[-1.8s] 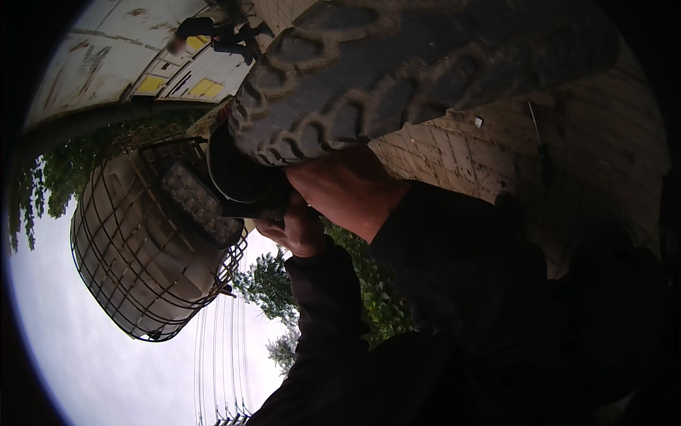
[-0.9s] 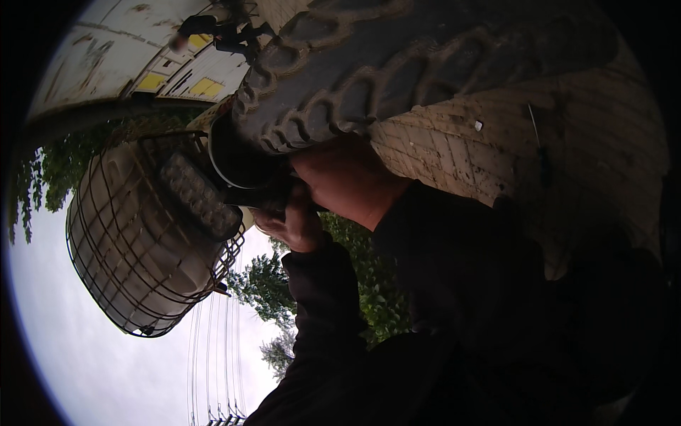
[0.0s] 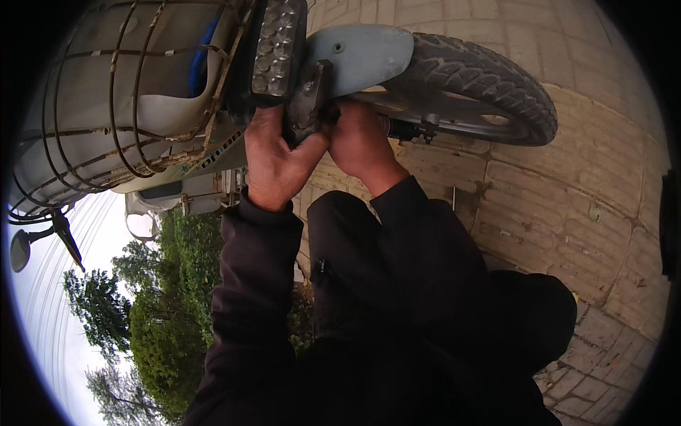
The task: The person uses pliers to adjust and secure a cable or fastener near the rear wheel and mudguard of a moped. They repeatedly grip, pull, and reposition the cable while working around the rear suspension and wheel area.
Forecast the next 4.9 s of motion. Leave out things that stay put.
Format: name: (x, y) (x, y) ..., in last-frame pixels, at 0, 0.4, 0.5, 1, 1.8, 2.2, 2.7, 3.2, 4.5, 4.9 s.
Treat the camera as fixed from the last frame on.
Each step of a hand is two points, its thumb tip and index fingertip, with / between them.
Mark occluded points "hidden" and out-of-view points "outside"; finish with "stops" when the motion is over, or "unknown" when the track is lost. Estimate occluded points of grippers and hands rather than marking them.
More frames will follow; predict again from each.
pliers with teal handles: (305, 112) (319, 139) (307, 167) (362, 230) (278, 113) (282, 106) (278, 90) (286, 92) stops
left hand: (318, 127)/(303, 85) (320, 166)/(301, 133) (324, 188)/(327, 173) (356, 262)/(380, 248) (283, 143)/(265, 129) (288, 137)/(265, 125) (288, 130)/(261, 111) (281, 123)/(265, 114) (282, 123)/(272, 103) (285, 126)/(269, 106)
right hand: (315, 124)/(315, 113) (330, 110)/(333, 119) stops

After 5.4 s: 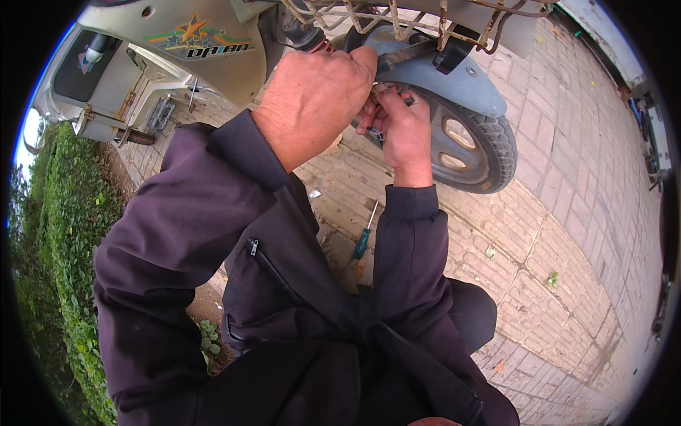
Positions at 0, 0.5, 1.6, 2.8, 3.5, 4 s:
pliers with teal handles: (389, 61) (347, 97) (380, 52) (385, 49) (380, 50) (397, 53)
small metal socket wrench: (388, 106) (397, 104) (390, 106) (390, 105) (389, 106) (404, 102)
left hand: (337, 79)/(348, 67) (350, 119)/(359, 120) (347, 77)/(348, 65) (347, 66)/(347, 60) (343, 82)/(344, 62) (374, 107)/(359, 83)

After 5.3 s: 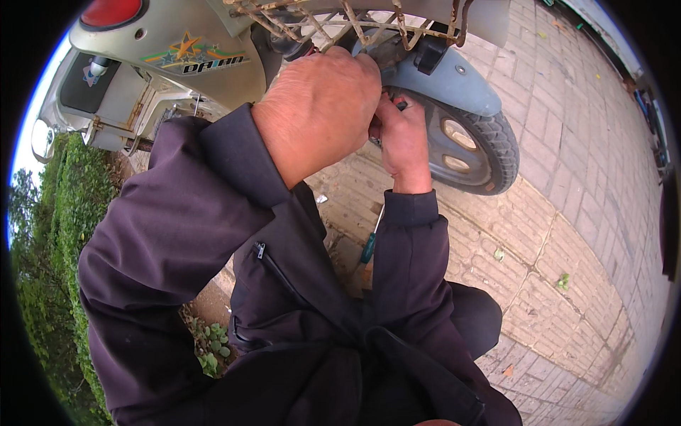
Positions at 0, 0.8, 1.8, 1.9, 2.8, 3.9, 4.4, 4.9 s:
pliers with teal handles: (385, 55) (379, 55) (370, 59) (374, 57) (376, 57) (367, 62) stops
small metal socket wrench: (397, 105) (392, 106) (388, 109) (390, 108) (387, 108) (382, 110) stops
left hand: (348, 101)/(350, 82) (343, 98)/(342, 79) (335, 97)/(336, 80) (334, 95)/(338, 79) (319, 95)/(341, 73) (329, 91)/(332, 65) (331, 98)/(331, 63) (316, 90)/(340, 45)

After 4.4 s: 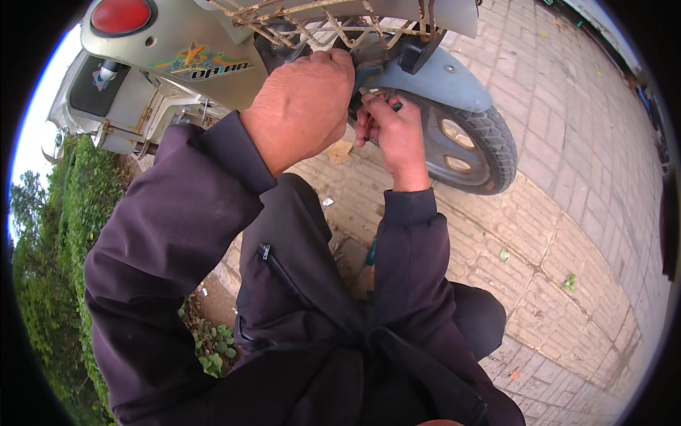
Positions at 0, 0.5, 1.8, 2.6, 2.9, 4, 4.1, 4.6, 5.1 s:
pliers with teal handles: (366, 62) (365, 62) (353, 60) (356, 60) (346, 68) (375, 104) (377, 104) (430, 131) (446, 130)
left hand: (331, 101)/(330, 67) (317, 94)/(339, 50) (313, 82)/(329, 56) (322, 83)/(336, 56) (329, 90)/(330, 65) (356, 99)/(349, 76) (348, 79)/(346, 71) (391, 84)/(383, 79) (416, 80)/(403, 68)

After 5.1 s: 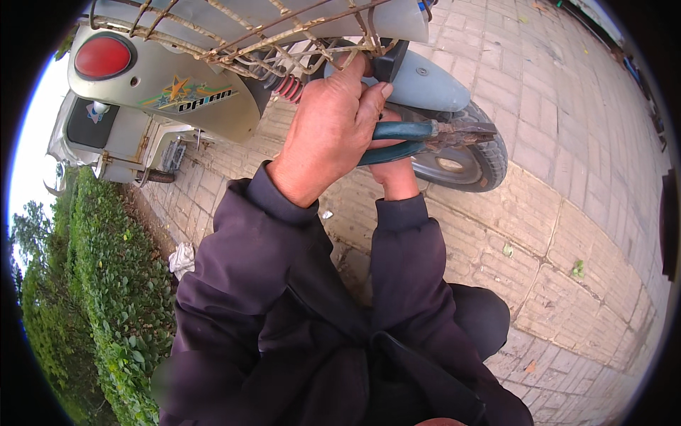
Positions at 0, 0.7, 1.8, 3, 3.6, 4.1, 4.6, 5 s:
pliers with teal handles: (424, 135) (317, 181) (333, 80) (338, 80) (328, 104) (340, 109) (336, 106) (333, 108)
left hand: (387, 89)/(373, 79) (324, 206)/(330, 208) (313, 122)/(312, 113) (320, 110)/(312, 105) (325, 109)/(338, 126) (342, 117)/(344, 131) (332, 129)/(340, 133) (326, 122)/(336, 132)

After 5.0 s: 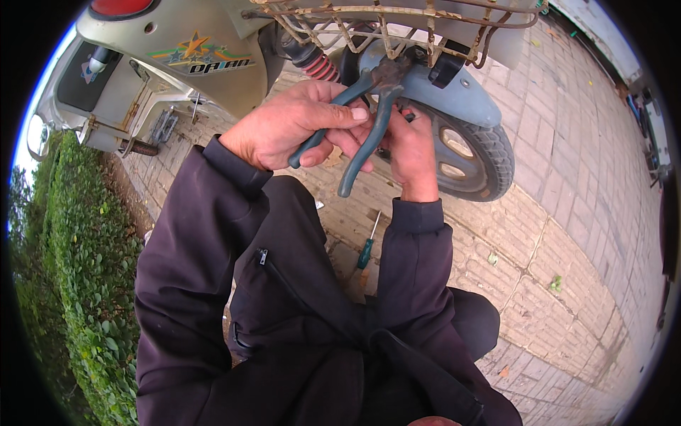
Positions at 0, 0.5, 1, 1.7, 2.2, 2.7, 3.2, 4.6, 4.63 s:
pliers with teal handles: (372, 98) (380, 91) (367, 87) (367, 87) (391, 89) (378, 82) (378, 82) (363, 83) (359, 80)
left hand: (364, 111)/(369, 124) (371, 94)/(379, 114) (362, 84)/(365, 103) (346, 101)/(381, 103) (369, 101)/(369, 96) (361, 84)/(355, 73) (353, 134)/(336, 79) (348, 84)/(344, 79) (346, 80)/(342, 75)

